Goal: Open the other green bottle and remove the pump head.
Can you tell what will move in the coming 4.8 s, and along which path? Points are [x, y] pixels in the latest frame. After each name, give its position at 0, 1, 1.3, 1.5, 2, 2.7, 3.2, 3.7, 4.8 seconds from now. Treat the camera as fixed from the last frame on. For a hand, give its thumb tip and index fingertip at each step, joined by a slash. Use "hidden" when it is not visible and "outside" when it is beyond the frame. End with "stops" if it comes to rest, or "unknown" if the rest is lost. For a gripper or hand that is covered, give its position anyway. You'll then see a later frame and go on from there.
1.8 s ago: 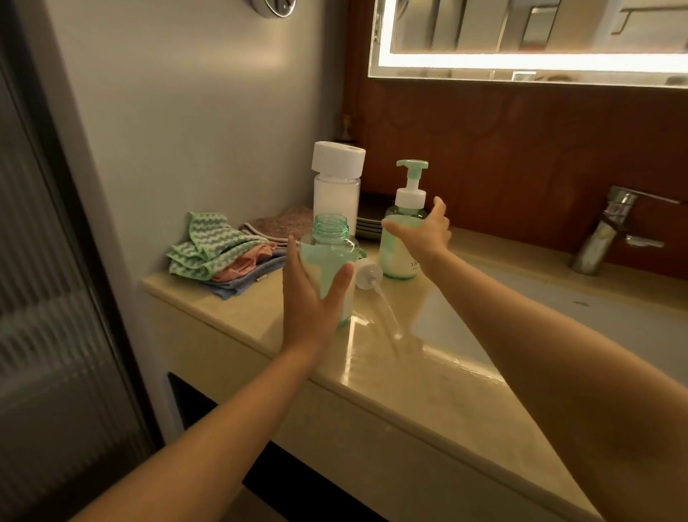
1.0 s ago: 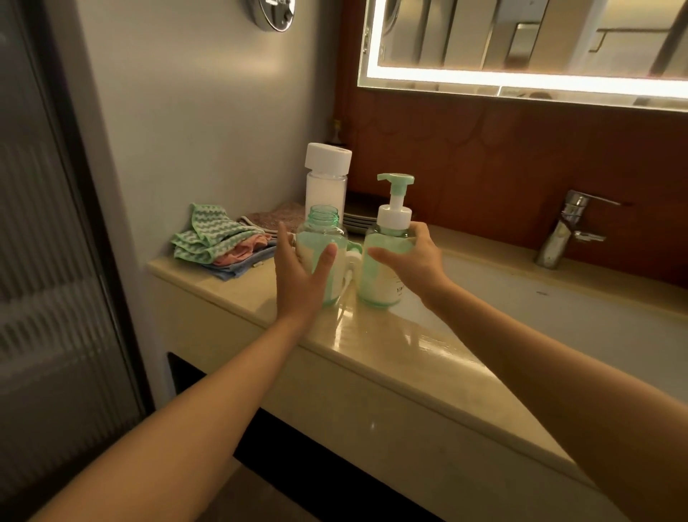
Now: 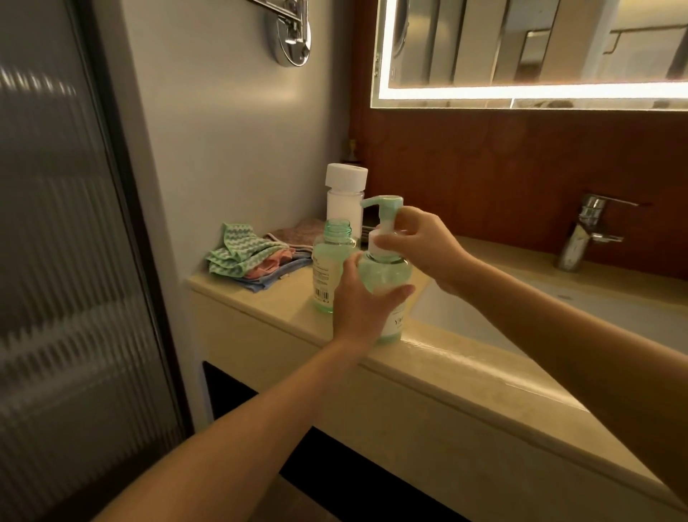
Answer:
left hand: [410, 283]/[365, 249] [409, 287]/[371, 253] [407, 286]/[370, 251] [408, 286]/[371, 251] [408, 286]/[371, 250] [408, 288]/[371, 251] [407, 300]/[370, 261] [312, 302]/[301, 306] [364, 293]/[342, 273]
right hand: [370, 235]/[378, 214] [357, 233]/[389, 206] [367, 239]/[388, 211] [362, 229]/[395, 208] [364, 229]/[392, 209] [364, 235]/[386, 205] [359, 237]/[383, 223] [361, 236]/[383, 223] [353, 234]/[378, 228]

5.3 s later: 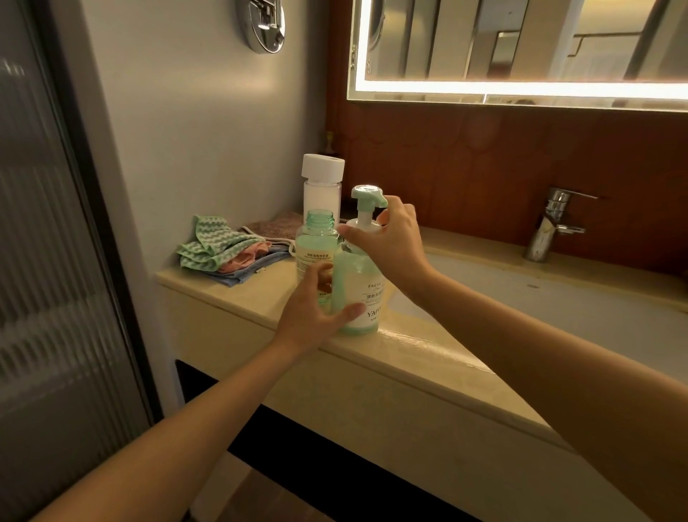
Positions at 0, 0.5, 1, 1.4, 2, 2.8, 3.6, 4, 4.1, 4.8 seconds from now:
green soap bottle: [358, 287] [358, 286] [357, 286] [359, 286] [358, 286] [355, 280] [359, 274] [360, 273] [362, 273] [353, 278]
green and white pump head: [364, 216] [366, 217] [364, 217] [365, 217] [368, 216] [491, 147] [381, 248] [383, 250] [384, 251] [388, 255]
left hand: [366, 304]/[337, 265] [372, 304]/[340, 261] [371, 303]/[339, 262] [372, 303]/[341, 264] [372, 303]/[341, 265] [376, 304]/[331, 250] [368, 297]/[332, 249] [367, 298]/[331, 261] [369, 293]/[331, 262] [318, 270]/[300, 257]
right hand: [339, 219]/[372, 196] [354, 222]/[375, 202] [361, 222]/[374, 200] [348, 216]/[373, 195] [342, 227]/[375, 199] [474, 142]/[500, 138] [370, 249]/[378, 258] [381, 242]/[385, 262] [384, 244]/[387, 264] [383, 245]/[378, 254]

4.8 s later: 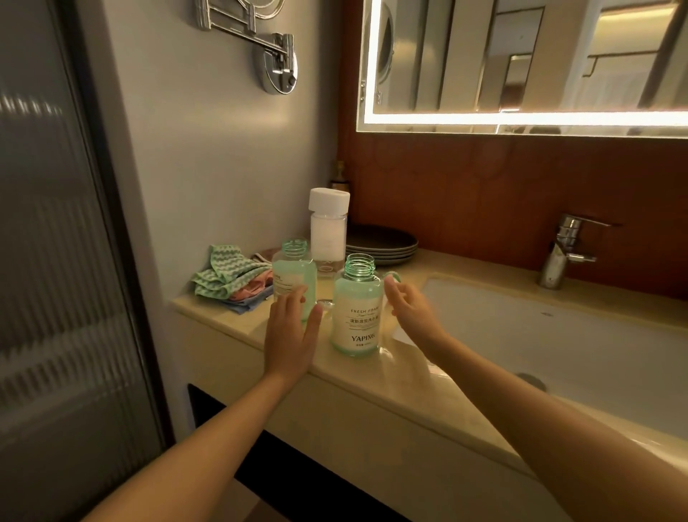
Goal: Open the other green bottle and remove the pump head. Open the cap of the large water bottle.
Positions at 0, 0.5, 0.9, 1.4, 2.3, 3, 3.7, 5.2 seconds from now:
green soap bottle: [357, 308] [357, 308] [371, 298] stops
large clear water bottle: [328, 248] [328, 248] [328, 248] [325, 249] [333, 216] [425, 150] [506, 317] [487, 329]
white bottle cap: [329, 201] [329, 201] [329, 201] [329, 201] [339, 154] [446, 46] [513, 219] [496, 238]
left hand: [321, 301]/[306, 287] [317, 250]/[307, 233] [325, 264]/[316, 246] [345, 243]/[306, 214] [354, 193]/[324, 171] [462, 116]/[414, 74] [532, 290]/[490, 240] [507, 309]/[480, 260]
right hand: [385, 276]/[382, 284] [341, 310]/[383, 260] [356, 299]/[389, 256] [358, 293]/[387, 258] [356, 293]/[386, 258] [507, 95]/[528, 86] [487, 221]/[507, 195] [458, 237]/[457, 206]

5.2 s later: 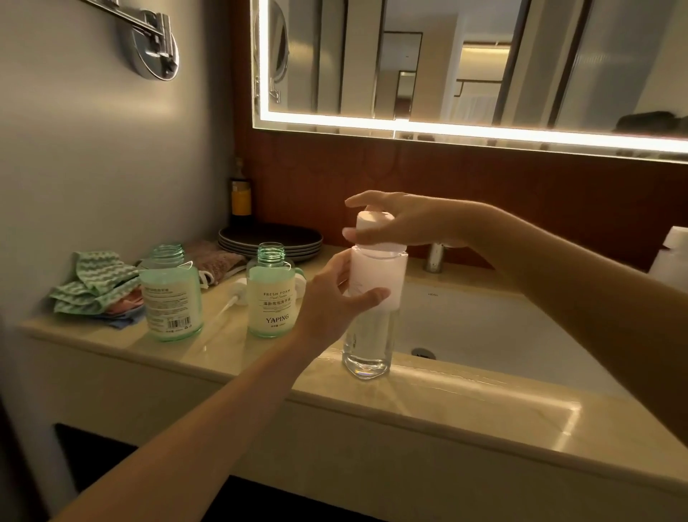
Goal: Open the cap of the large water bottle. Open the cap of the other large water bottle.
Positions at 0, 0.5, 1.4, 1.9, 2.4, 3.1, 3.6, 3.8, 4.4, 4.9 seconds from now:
green soap bottle: [171, 295] [171, 295] [171, 295] [192, 285] [217, 279] stops
large clear water bottle: [374, 309] [374, 309] [373, 310] [373, 310] [373, 310] [373, 310] [376, 309] [373, 310] [343, 300] [341, 299]
white bottle cap: [376, 227] [376, 228] [376, 229] [379, 229] [377, 228] [377, 229] [380, 229] [377, 228] [422, 280] [393, 364]
left hand: [389, 289]/[367, 248] [389, 291]/[369, 251] [220, 290]/[178, 283] [214, 307]/[171, 282] [225, 303]/[193, 280] [396, 312]/[350, 263] [399, 309]/[359, 268] [398, 309]/[358, 267] [368, 302]/[330, 257] [387, 306]/[358, 279]
right hand: [342, 227]/[344, 200] [346, 222]/[349, 187] [343, 232]/[355, 206] [347, 231]/[359, 204] [346, 232]/[359, 203] [345, 216]/[351, 189] [359, 231]/[355, 195] [350, 227]/[372, 192] [400, 290]/[417, 255] [391, 343]/[402, 308]

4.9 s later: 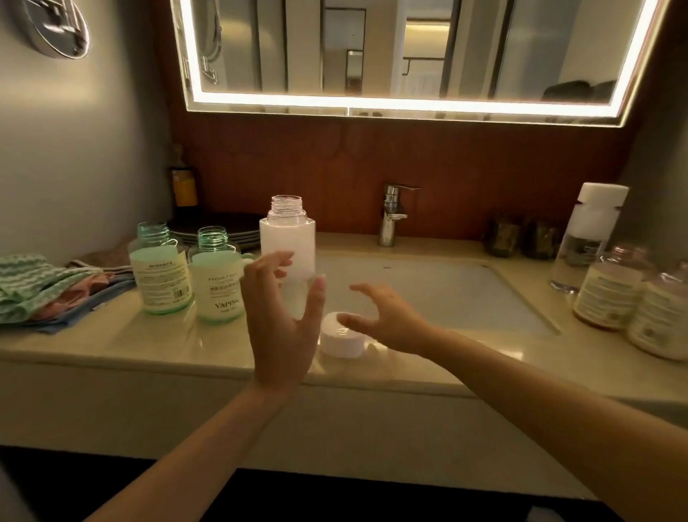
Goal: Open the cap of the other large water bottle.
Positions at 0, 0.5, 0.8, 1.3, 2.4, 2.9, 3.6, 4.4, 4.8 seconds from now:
large clear water bottle: [582, 248] [582, 248] [582, 248] [570, 246] [492, 299] stops
white bottle cap: [602, 195] [602, 195] [602, 195] [585, 189] [506, 214] stops
left hand: [324, 272]/[294, 250] [554, 234]/[522, 228] [603, 224]/[556, 209] [593, 230]/[567, 213] [521, 272]/[489, 243] [517, 272]/[483, 239] stops
right hand: [339, 311]/[350, 278] [628, 171]/[633, 174] [641, 161]/[645, 161] [597, 161]/[583, 176] [480, 183]/[506, 170] [473, 188]/[487, 165] [480, 196]/[486, 161] [475, 199]/[480, 166] [470, 190]/[491, 182]

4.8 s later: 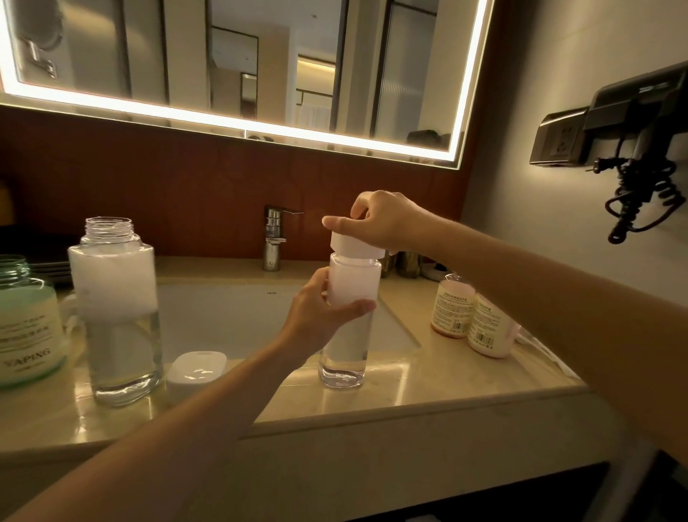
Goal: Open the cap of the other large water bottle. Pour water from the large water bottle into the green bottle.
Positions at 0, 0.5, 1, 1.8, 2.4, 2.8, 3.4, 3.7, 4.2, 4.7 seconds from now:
green soap bottle: [26, 324] [26, 324] [26, 324] [26, 324] [26, 324] [26, 324] [26, 324] [26, 324] [27, 322] [50, 322]
large clear water bottle: [117, 314] [117, 314] [117, 314] [117, 314] [117, 314] [117, 314] [117, 314] [117, 314] [120, 310] [103, 267]
large clear water bottle: [349, 320] [349, 320] [349, 321] [349, 315] [350, 314] [350, 313] [347, 302] stops
white bottle cap: [356, 240] [354, 238] [354, 239] [367, 215] [415, 356] [413, 358] [407, 364] [407, 364] hidden hidden
left hand: [371, 295]/[345, 264] [371, 295]/[345, 264] [371, 296]/[344, 264] [371, 297]/[345, 264] [369, 306]/[339, 270] [250, 245]/[228, 237] [78, 284]/[25, 268] outside [11, 298]/outside [49, 303]/outside
right hand: [325, 216]/[348, 209] [323, 221]/[345, 212] [326, 244]/[330, 216] [343, 204]/[355, 187] [393, 358]/[397, 327] [331, 314]/[360, 264] [343, 260]/[394, 230] [131, 299]/[200, 230] [68, 300]/[140, 245] [54, 270]/[100, 208]

